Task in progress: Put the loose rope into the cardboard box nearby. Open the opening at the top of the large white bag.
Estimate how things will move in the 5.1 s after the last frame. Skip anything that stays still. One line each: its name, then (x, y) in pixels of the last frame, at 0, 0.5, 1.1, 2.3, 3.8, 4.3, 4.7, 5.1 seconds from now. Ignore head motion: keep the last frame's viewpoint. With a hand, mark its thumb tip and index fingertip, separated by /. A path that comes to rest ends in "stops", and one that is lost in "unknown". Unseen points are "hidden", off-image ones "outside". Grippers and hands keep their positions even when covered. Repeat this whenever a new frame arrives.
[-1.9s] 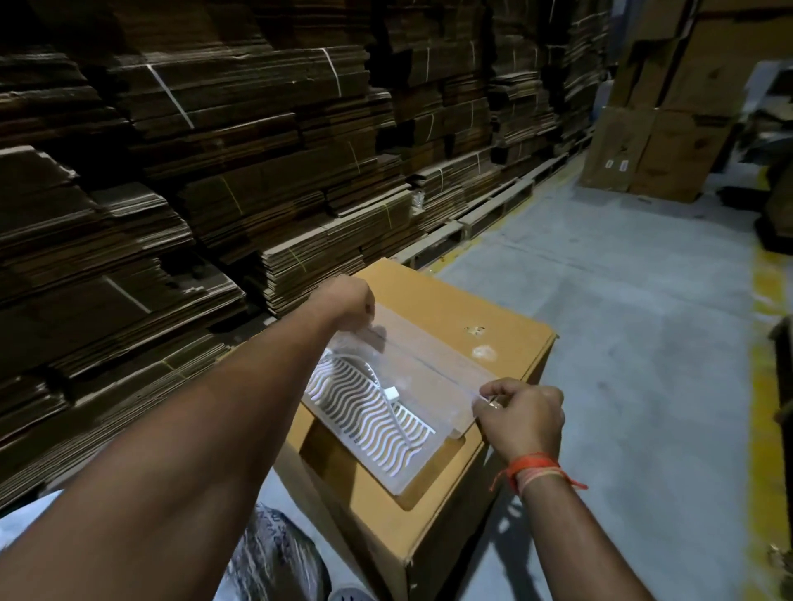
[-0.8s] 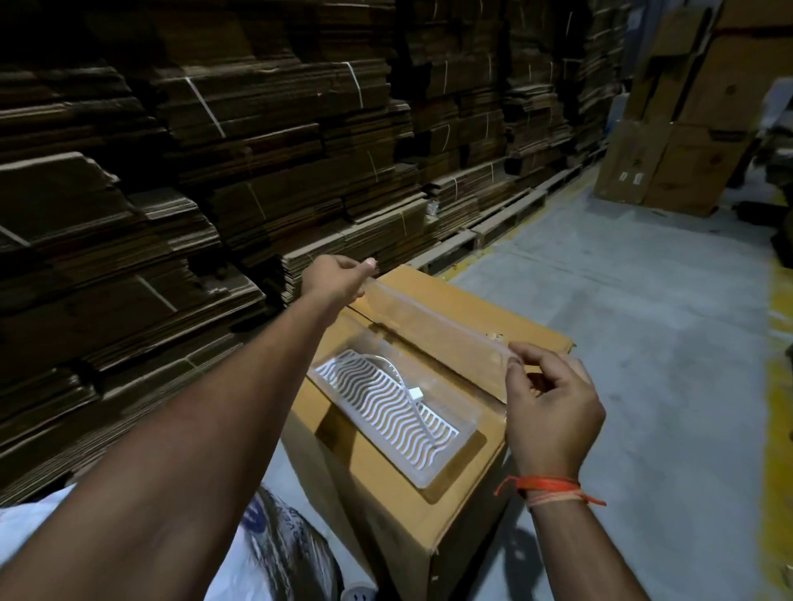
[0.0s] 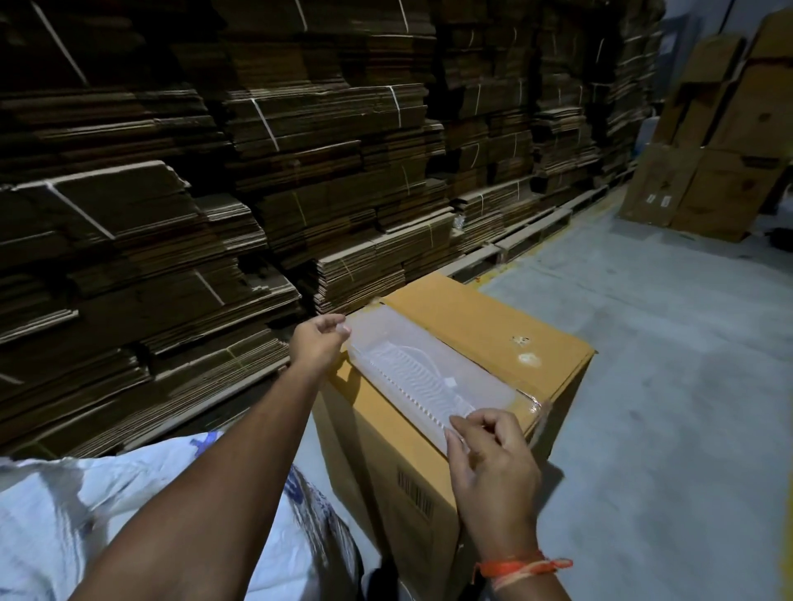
translucent plastic box with hinged lid: (424, 375) (426, 377) (423, 377) (425, 382) (436, 331) stops
large white woven bag: (155, 527) (155, 527) (155, 527) (155, 527) outside outside outside outside
left hand: (347, 326)/(344, 318) (344, 329)/(342, 322) (342, 330)/(342, 328) (371, 318)/(369, 309) outside outside outside outside
right hand: (447, 443)/(454, 421) (450, 457)/(456, 437) (453, 460)/(461, 440) (504, 397)/(511, 386) (32, 564)/(15, 550) (36, 595)/(37, 570) outside outside

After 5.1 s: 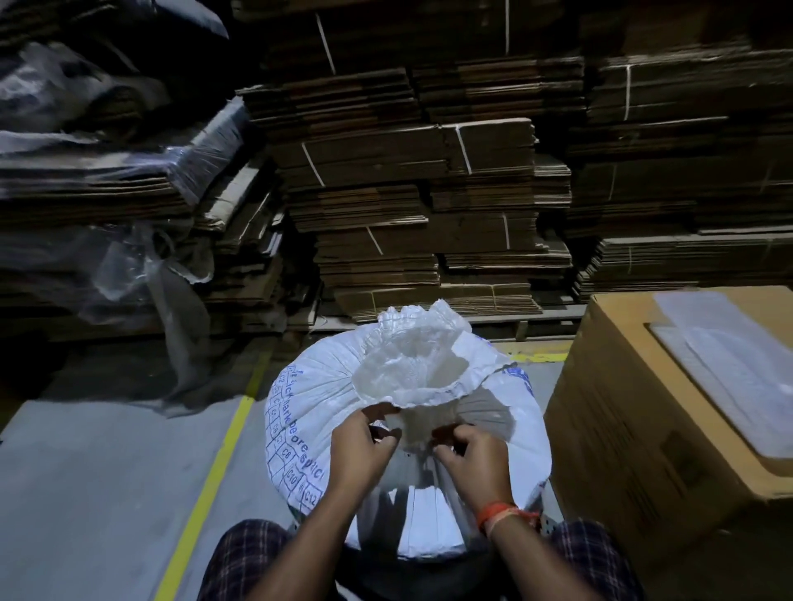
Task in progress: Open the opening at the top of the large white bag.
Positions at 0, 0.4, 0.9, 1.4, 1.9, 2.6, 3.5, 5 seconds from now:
left hand: (395, 439)/(404, 414) (345, 362)/(346, 356) (377, 362)/(391, 351) (383, 371)/(395, 357) (377, 379)/(382, 353) (298, 462)/(296, 457) (365, 406)/(376, 370) (364, 350)/(378, 339)
right hand: (437, 454)/(432, 454) (438, 457)/(423, 435) (448, 453)/(430, 429) (512, 364)/(513, 372) (484, 386)/(484, 375) (507, 462)/(506, 441) (429, 401)/(423, 367) (438, 386)/(442, 380)

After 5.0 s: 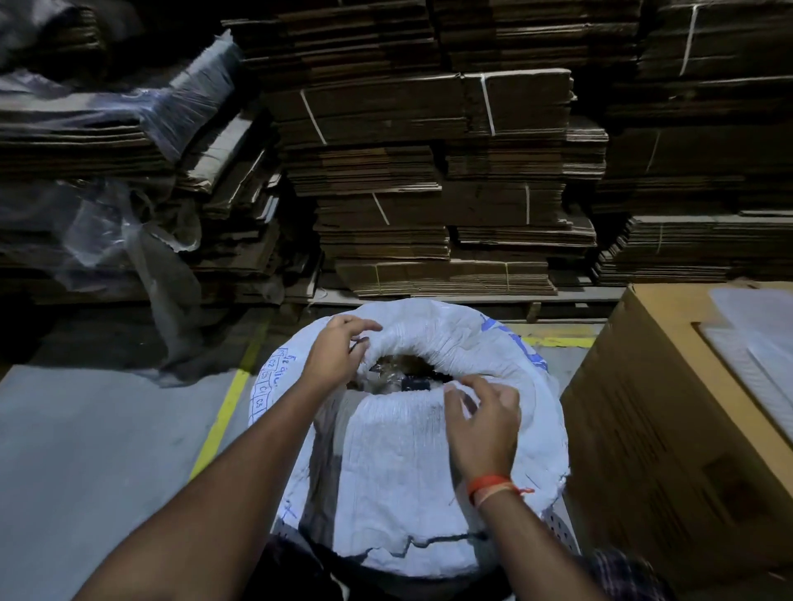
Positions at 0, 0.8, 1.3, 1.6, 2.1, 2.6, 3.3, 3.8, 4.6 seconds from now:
left hand: (366, 340)/(382, 329) (366, 325)/(376, 321) (363, 321)/(359, 323) (363, 339)/(360, 333) (369, 320)/(366, 312) (358, 399)/(344, 373) (323, 401)/(334, 372) (345, 384)/(343, 363) (357, 406)/(342, 397)
right hand: (450, 389)/(455, 381) (449, 442)/(451, 420) (466, 477)/(464, 456) (465, 477)/(464, 456) (472, 432)/(466, 423) (460, 387)/(443, 365) (507, 386)/(489, 361) (496, 384)/(486, 364) (457, 405)/(472, 386)

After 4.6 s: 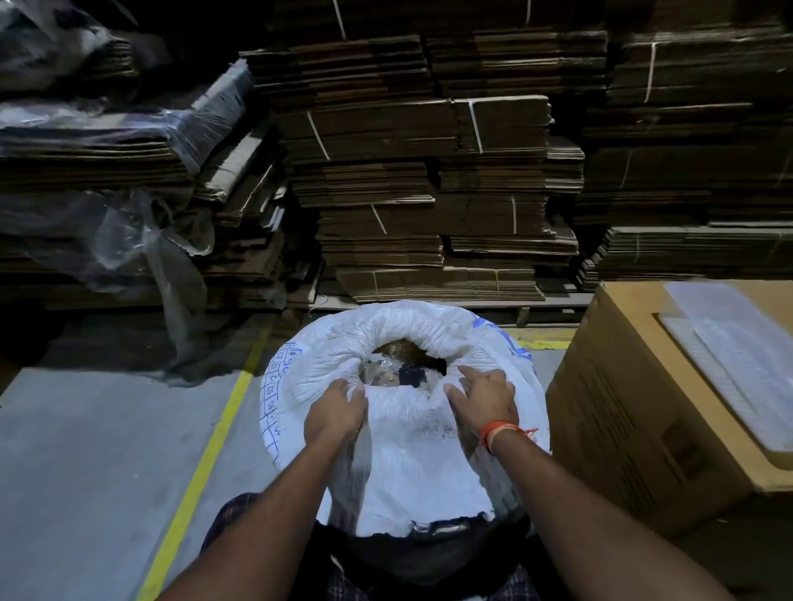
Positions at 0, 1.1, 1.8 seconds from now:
left hand: (360, 385)/(346, 380) (363, 463)/(375, 446) (328, 378)/(338, 358)
right hand: (449, 383)/(462, 369) (484, 456)/(492, 443) (459, 372)/(452, 356)

